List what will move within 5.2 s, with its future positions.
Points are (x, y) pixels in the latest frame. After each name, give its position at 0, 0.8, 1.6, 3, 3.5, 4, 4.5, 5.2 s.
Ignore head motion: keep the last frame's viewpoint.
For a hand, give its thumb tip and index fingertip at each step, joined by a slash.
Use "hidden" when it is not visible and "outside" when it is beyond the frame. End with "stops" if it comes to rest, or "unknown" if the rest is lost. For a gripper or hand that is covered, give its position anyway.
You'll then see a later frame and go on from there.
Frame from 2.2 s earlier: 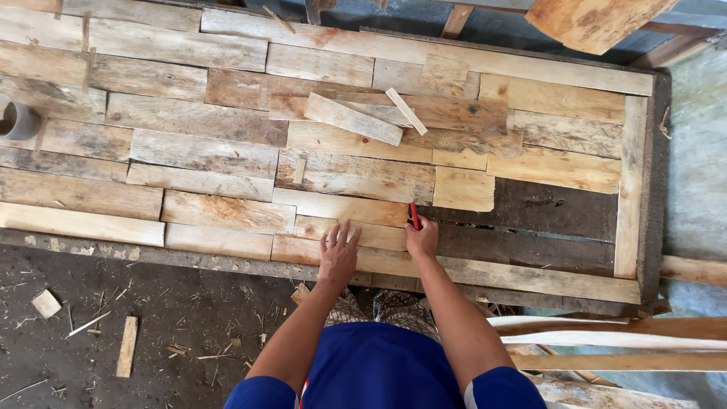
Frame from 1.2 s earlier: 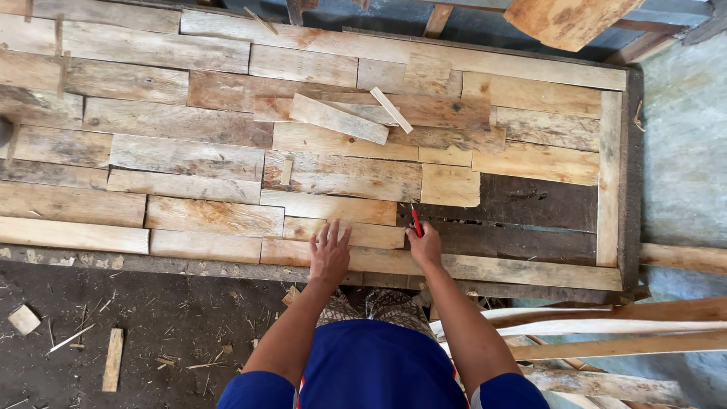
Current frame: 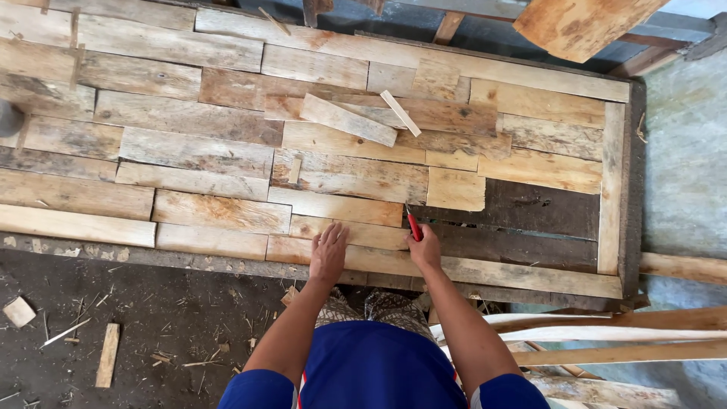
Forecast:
red utility knife: (413, 225) (412, 225) (405, 228) (406, 229) (416, 229) (446, 232) (425, 242) (402, 249)
left hand: (343, 245)/(346, 227) (341, 250)/(347, 227) (341, 253)/(355, 228) (342, 254)/(354, 229) (343, 254)/(356, 231) (354, 247)/(357, 230) (387, 251)/(395, 229) (378, 254)/(394, 228)
right hand: (405, 235)/(414, 228) (401, 237)/(415, 228) (387, 243)/(411, 232) (399, 233)/(405, 219) (410, 231)/(414, 220) (439, 233)/(440, 225) (421, 249)/(428, 231) (400, 261)/(412, 235)

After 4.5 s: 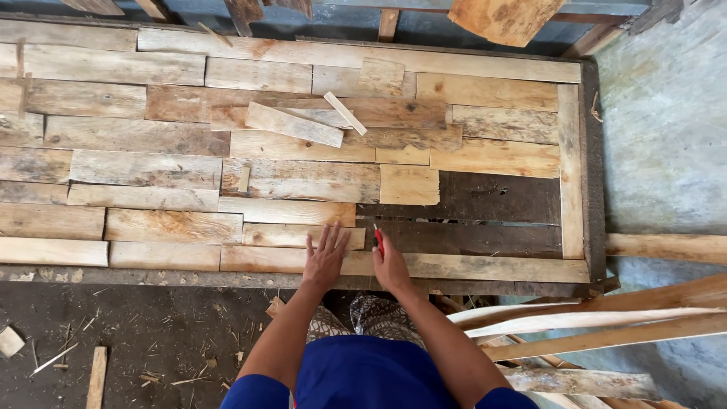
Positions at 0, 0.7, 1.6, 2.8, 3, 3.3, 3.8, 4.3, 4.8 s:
red utility knife: (378, 240) (356, 250) (353, 249) hidden hidden hidden hidden (354, 248) (353, 248)
left hand: (344, 253)/(349, 230) (334, 257)/(348, 229) stops
right hand: (374, 248)/(381, 229) (355, 261)/(365, 235) (351, 262)/(363, 234) (351, 263)/(360, 235) (351, 267)/(359, 236) (349, 274)/(360, 243) (348, 282)/(359, 253) (351, 259)/(362, 232) (350, 257)/(362, 232)

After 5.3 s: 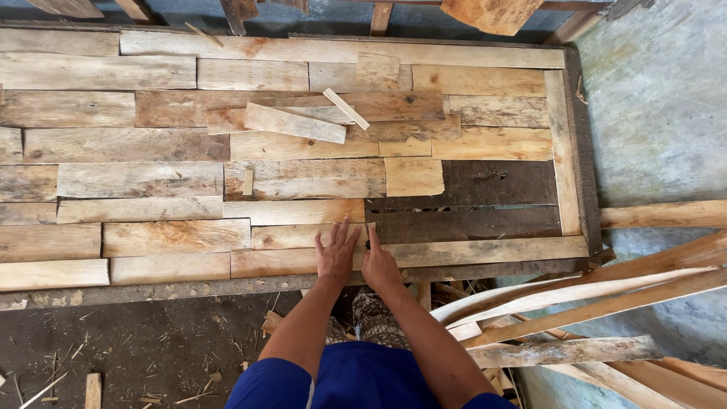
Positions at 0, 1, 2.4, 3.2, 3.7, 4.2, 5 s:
red utility knife: (368, 243) hidden hidden (368, 243) hidden hidden (381, 234)
right hand: (367, 253)/(376, 227) (366, 254)/(376, 227) (369, 272)/(375, 243) (367, 253)/(375, 227) (365, 253)/(374, 226) (365, 274)/(373, 244) (374, 242)/(381, 244)

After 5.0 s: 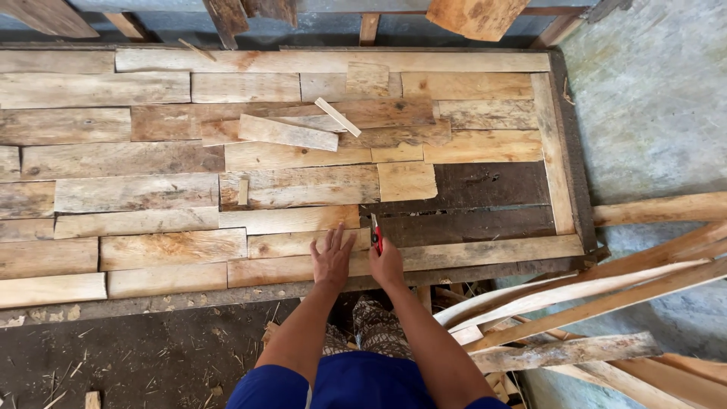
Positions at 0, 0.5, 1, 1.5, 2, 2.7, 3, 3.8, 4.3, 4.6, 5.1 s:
red utility knife: (377, 237) (377, 229) (394, 222) (392, 208) (393, 212) (366, 223) (364, 223) (435, 207) (436, 205) (431, 195) (397, 164)
tiny veneer offcut: (363, 239) (367, 238) (381, 226) (383, 210) hidden hidden hidden hidden hidden hidden hidden
left hand: (341, 257)/(353, 233) (341, 258)/(355, 233) (342, 257)/(355, 233) (340, 257)/(355, 232) (342, 257)/(356, 232) (342, 258)/(356, 232) (342, 258)/(357, 231) (356, 249)/(357, 235) (361, 240)/(358, 230) (354, 217)/(348, 211) (330, 172)/(317, 170)
right hand: (371, 246)/(377, 248) (366, 236)/(373, 238) (384, 226)/(389, 228) (387, 210)/(389, 204) (391, 215)/(392, 204) (367, 229)/(370, 226) (366, 232)/(372, 226) (433, 209)/(437, 201) (434, 208)/(438, 199) (425, 196)/(427, 192) (388, 160)/(385, 158)

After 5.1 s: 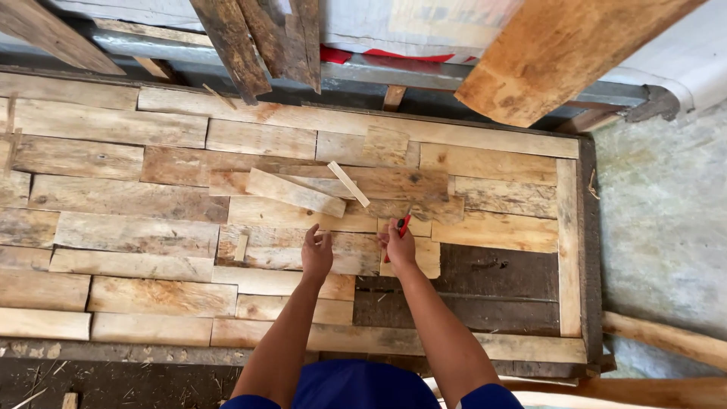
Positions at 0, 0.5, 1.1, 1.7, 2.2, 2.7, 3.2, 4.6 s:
red utility knife: (401, 229) (407, 235) (405, 211) (368, 234) (368, 234) (369, 236) (375, 235) (391, 242)
long ragged tan veneer strip: (390, 209) (382, 209) (371, 182) (371, 193) stops
long brown knotted veneer strip: (357, 183) (356, 183) (360, 168) (362, 175) stops
short wide whitish veneer piece: (296, 193) (294, 193) (294, 170) (297, 178) stops
thin pale wood stick: (349, 184) (347, 186) (347, 165) (355, 156) stops
narrow whitish veneer piece: (326, 186) (324, 187) (336, 180) (349, 174) stops
left hand: (328, 232)/(317, 225) (320, 219)/(317, 215) (323, 200)/(311, 180) (333, 219)/(321, 196) (335, 228)/(324, 206) (337, 229)/(325, 206) (337, 229)/(325, 206) (368, 284)/(370, 239)
right hand: (392, 224)/(390, 220) (400, 223)/(398, 225) (396, 207)/(402, 198) (365, 239)/(369, 232) (364, 239)/(370, 232) (365, 240)/(370, 233) (370, 238)/(375, 231) (387, 245)/(393, 240)

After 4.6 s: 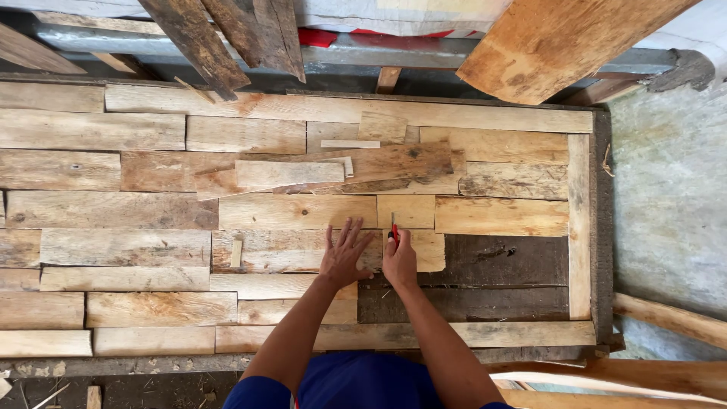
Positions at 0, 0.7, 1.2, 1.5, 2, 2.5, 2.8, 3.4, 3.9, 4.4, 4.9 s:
red utility knife: (394, 234) (418, 225) (418, 194) (413, 194) (414, 192) (409, 196) (407, 193) (406, 190) (411, 205) (426, 247) (438, 279)
long ragged tan veneer strip: (369, 186) (369, 186) (369, 186) (369, 181) (370, 179) (370, 180) (369, 180) (371, 175) (386, 180) (393, 216) (401, 252)
narrow whitish veneer piece: (345, 166) (345, 166) (345, 166) (346, 161) (347, 159) (348, 160) (347, 160) (345, 154) (347, 151) (344, 158) (344, 158)
left hand: (372, 278)/(372, 232) (392, 254)/(381, 219) (356, 202)/(341, 188) (345, 193)/(336, 188) (346, 194)/(339, 189) (345, 195)/(339, 190) (344, 196)/(339, 191) (339, 189)/(337, 191) (337, 187)/(342, 197) (350, 232)/(357, 239) (320, 260)/(322, 260)
right hand: (390, 238)/(396, 232) (414, 228)/(422, 221) (403, 192)/(407, 196) (402, 185)/(405, 189) (403, 179)/(407, 186) (405, 184)/(398, 189) (403, 180)/(398, 184) (403, 174)/(401, 183) (415, 188)/(412, 196) (425, 232)/(425, 234) (438, 265)/(438, 265)

